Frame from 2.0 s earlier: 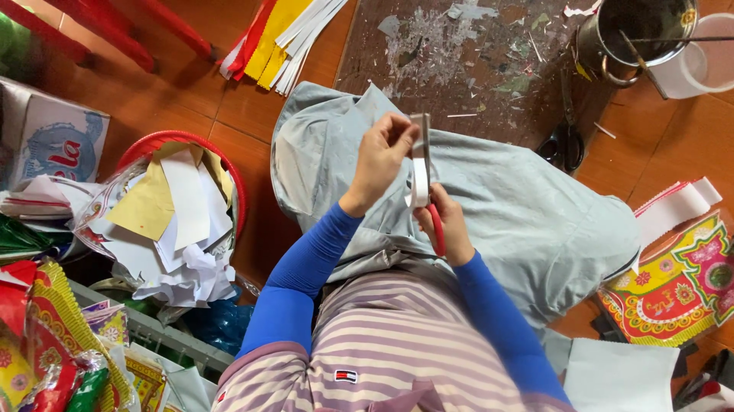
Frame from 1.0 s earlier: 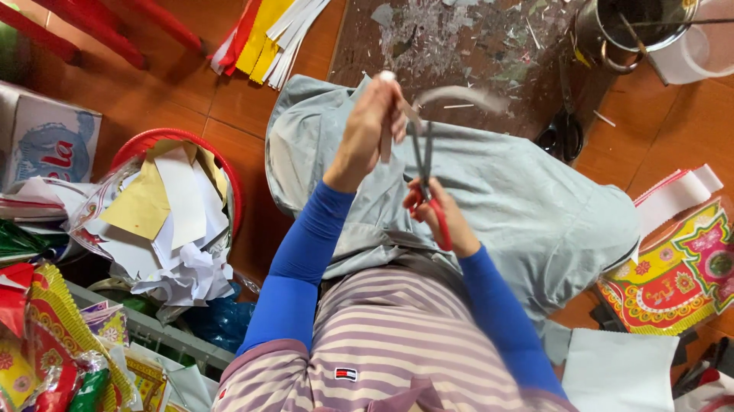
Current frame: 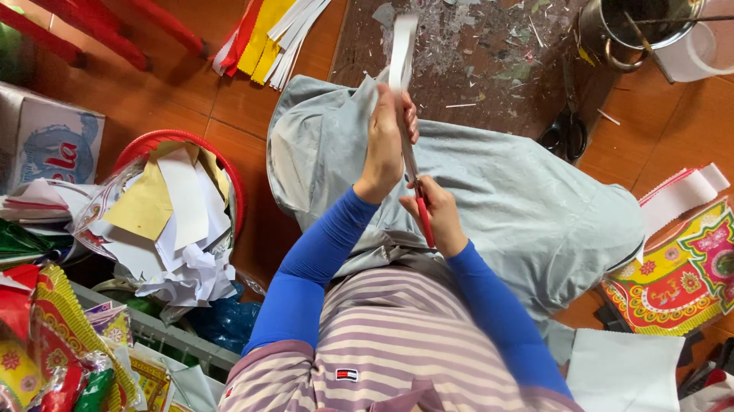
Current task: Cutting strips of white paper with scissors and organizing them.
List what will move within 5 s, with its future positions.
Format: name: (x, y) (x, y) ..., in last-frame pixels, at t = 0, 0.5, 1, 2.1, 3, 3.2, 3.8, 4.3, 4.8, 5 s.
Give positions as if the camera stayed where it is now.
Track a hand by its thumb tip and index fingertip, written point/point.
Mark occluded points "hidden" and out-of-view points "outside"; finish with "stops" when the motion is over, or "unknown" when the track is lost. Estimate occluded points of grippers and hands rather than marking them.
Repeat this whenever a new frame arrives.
red-handled scissors: (419, 192) (418, 204) (424, 206) (553, 251) hidden hidden hidden hidden hidden hidden
bunch of thin white paper strips: (401, 57) (396, 82) (405, 120) (412, 104) outside outside outside outside stops
left hand: (379, 88)/(407, 106) (385, 83)/(399, 96) (382, 92)/(413, 108) (384, 95)/(384, 92) outside outside outside outside outside (323, 3)/outside
right hand: (399, 200)/(411, 189) (400, 202)/(414, 197) (403, 201)/(416, 199) (537, 233)/(545, 218) outside outside outside outside outside outside

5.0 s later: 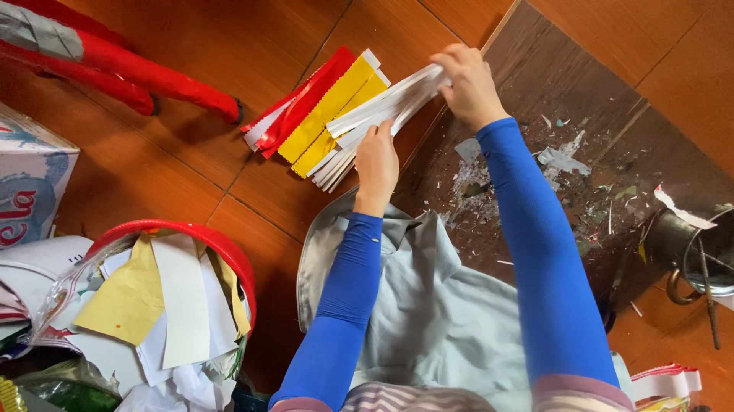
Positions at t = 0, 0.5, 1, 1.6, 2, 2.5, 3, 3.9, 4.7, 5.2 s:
bunch of thin white paper strips: (390, 120) (394, 104) (400, 144) (380, 163) (376, 166) (376, 166) (376, 166) (376, 179) (372, 165) (368, 152)
stack of white paper strips: (369, 113) (342, 157) (365, 146) (358, 158) (350, 168) (348, 163) (358, 158) (358, 158) (353, 159) (350, 147)
yellow paper strips: (331, 112) (331, 112) (331, 112) (331, 112) (331, 112) (331, 112) (331, 112) (331, 112) (332, 147) (325, 159)
red paper strips: (303, 102) (303, 102) (303, 102) (303, 102) (303, 102) (303, 102) (303, 102) (303, 102) (290, 135) (282, 138)
left hand: (391, 136)/(390, 122) (408, 137)/(390, 99) (390, 153)/(388, 130) (337, 203)/(320, 184) (287, 212)/(264, 194) (313, 193)/(305, 191) (285, 196)/(283, 196) (359, 220)/(351, 197) (311, 156)/(306, 130) (311, 160)/(300, 132)
right hand: (440, 80)/(440, 62) (442, 90)/(438, 91) (432, 125)/(433, 116) (403, 155)/(388, 142) (374, 210)/(366, 203) (363, 254)/(356, 241) (367, 244)/(363, 235) (390, 170)/(389, 169) (370, 203)/(348, 183) (363, 194)/(347, 168)

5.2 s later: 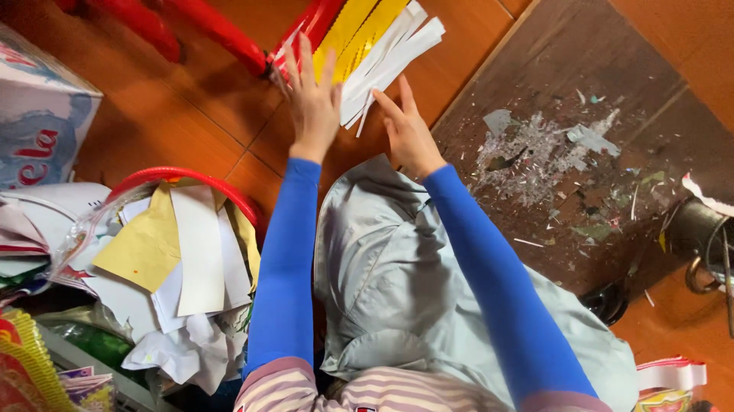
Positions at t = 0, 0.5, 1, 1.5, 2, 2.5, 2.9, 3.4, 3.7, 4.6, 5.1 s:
bunch of thin white paper strips: (399, 64) (450, 146) stops
stack of white paper strips: (381, 59) (439, 137) stops
yellow paper strips: (358, 32) (435, 117) stops
red paper strips: (312, 25) (381, 80) stops
large white paper sheet: hidden outside outside outside outside outside (628, 318) (565, 362) (596, 294) (582, 208) (560, 230)
black-handled pinking shears: (615, 298) (615, 298) (615, 298) (615, 298) (615, 298) (615, 298) (615, 298) (615, 298) (615, 298) (555, 336) (526, 337)
left hand: (337, 83)/(329, 47) (377, 118)/(381, 103) (448, 340)/(470, 337) (435, 341)/(443, 339) (438, 350)/(447, 350) (478, 358)/(489, 362) (494, 328)/(526, 310) (448, 286)/(457, 263) (471, 264)/(482, 241) (475, 216)/(471, 197) (464, 222)/(461, 202)
right hand: (388, 123)/(374, 92) (421, 301)/(435, 273) (456, 348)/(461, 344) outside outside unknown

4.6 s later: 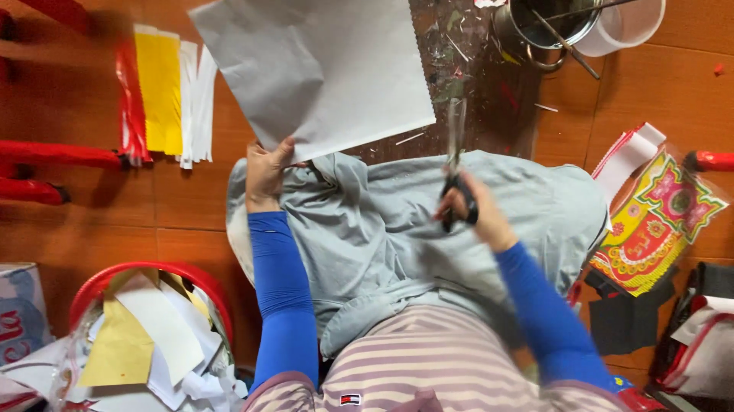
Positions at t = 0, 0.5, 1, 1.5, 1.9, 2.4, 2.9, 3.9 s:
large white paper sheet: (321, 66) (330, 94) (324, 93) (334, 96) (342, 97) (354, 108) (364, 119) (360, 117)
black-handled pinking shears: (455, 172) (421, 191) (419, 188) (423, 180) (424, 168) (432, 156) (442, 142) (438, 124)
left hand: (292, 138)/(290, 128) (287, 148)/(285, 138) (287, 151)/(289, 145) (293, 155)/(294, 150) (299, 156)/(298, 152) (303, 162)/(303, 158) (307, 166)/(308, 162) (307, 166)/(308, 164)
right hand: (450, 190)/(451, 173) (406, 216)/(413, 180) (407, 209)/(408, 184) (411, 196)/(411, 173) (408, 182)/(411, 167) (415, 171)/(418, 147) (421, 163)/(429, 135) (415, 132)/(422, 122)

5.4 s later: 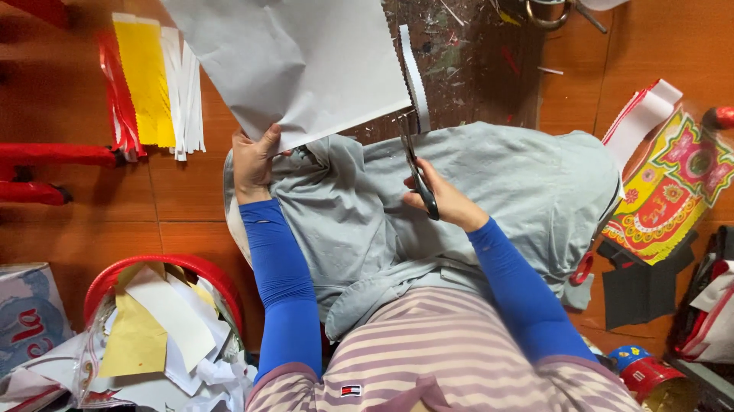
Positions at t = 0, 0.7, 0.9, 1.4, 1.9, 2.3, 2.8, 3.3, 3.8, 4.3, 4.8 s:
large white paper sheet: (298, 55) (301, 61) (298, 62) (317, 64) (327, 63) (332, 69) (335, 80) (336, 84) (334, 84) (281, 47) (308, 73)
black-handled pinking shears: (417, 172) (410, 158) (408, 159) (411, 147) (415, 129) (421, 113) (424, 98) (425, 84) (418, 82) (480, 58) (500, 68)
left hand: (277, 125)/(273, 119) (279, 130)/(280, 124) (279, 130)/(280, 124) (290, 132)/(291, 130) (294, 133)/(294, 130) (297, 134)/(297, 133) (298, 137)/(298, 137) (299, 141)/(300, 138) (300, 142)/(302, 140) (272, 127)/(269, 122) (270, 154)/(268, 147)
right hand: (406, 197)/(411, 161) (396, 184)/(400, 154) (398, 182)/(399, 157) (394, 167)/(396, 147) (395, 149)/(399, 128) (403, 129)/(402, 114) (403, 116)/(404, 103) (402, 102)/(409, 85) (392, 96)/(402, 97) (456, 79)/(484, 54) (396, 106)/(389, 81)

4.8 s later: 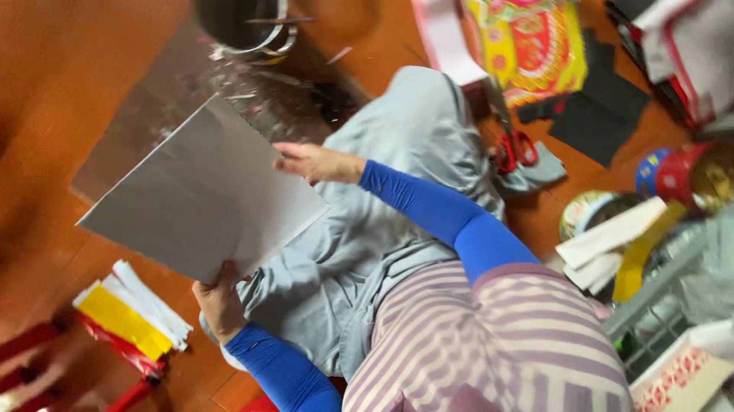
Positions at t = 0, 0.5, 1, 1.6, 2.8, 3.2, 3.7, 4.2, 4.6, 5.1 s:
large white paper sheet: (206, 192) (403, 65) (710, 107) (686, 72) stops
white zigzag-edged paper strip: (279, 142) (279, 142) (279, 142) (279, 142) (256, 112) (258, 110) (267, 89) (352, 171) (342, 175) (329, 181)
white zigzag-edged paper strip: (286, 146) (286, 146) (286, 146) (286, 146) (286, 91) (293, 98) (283, 106) (318, 189) (318, 185) (309, 192)
left hand: (231, 262)/(228, 258) (307, 242)/(309, 232) (392, 258)/(397, 261) (300, 184)/(306, 178) (241, 104)/(242, 103) (258, 108)/(261, 105) (292, 127)/(291, 122) (332, 208)/(334, 199) (326, 192)/(337, 194) (314, 192)/(326, 195)
right hand: (281, 165)/(274, 150) (458, 109)/(450, 102) (686, 110)/(679, 107) outside (265, 70)/(250, 61) (266, 72)/(260, 69) (289, 105)/(285, 97) (336, 164)/(338, 160) (560, 103)/(563, 99) (646, 159)/(667, 156)

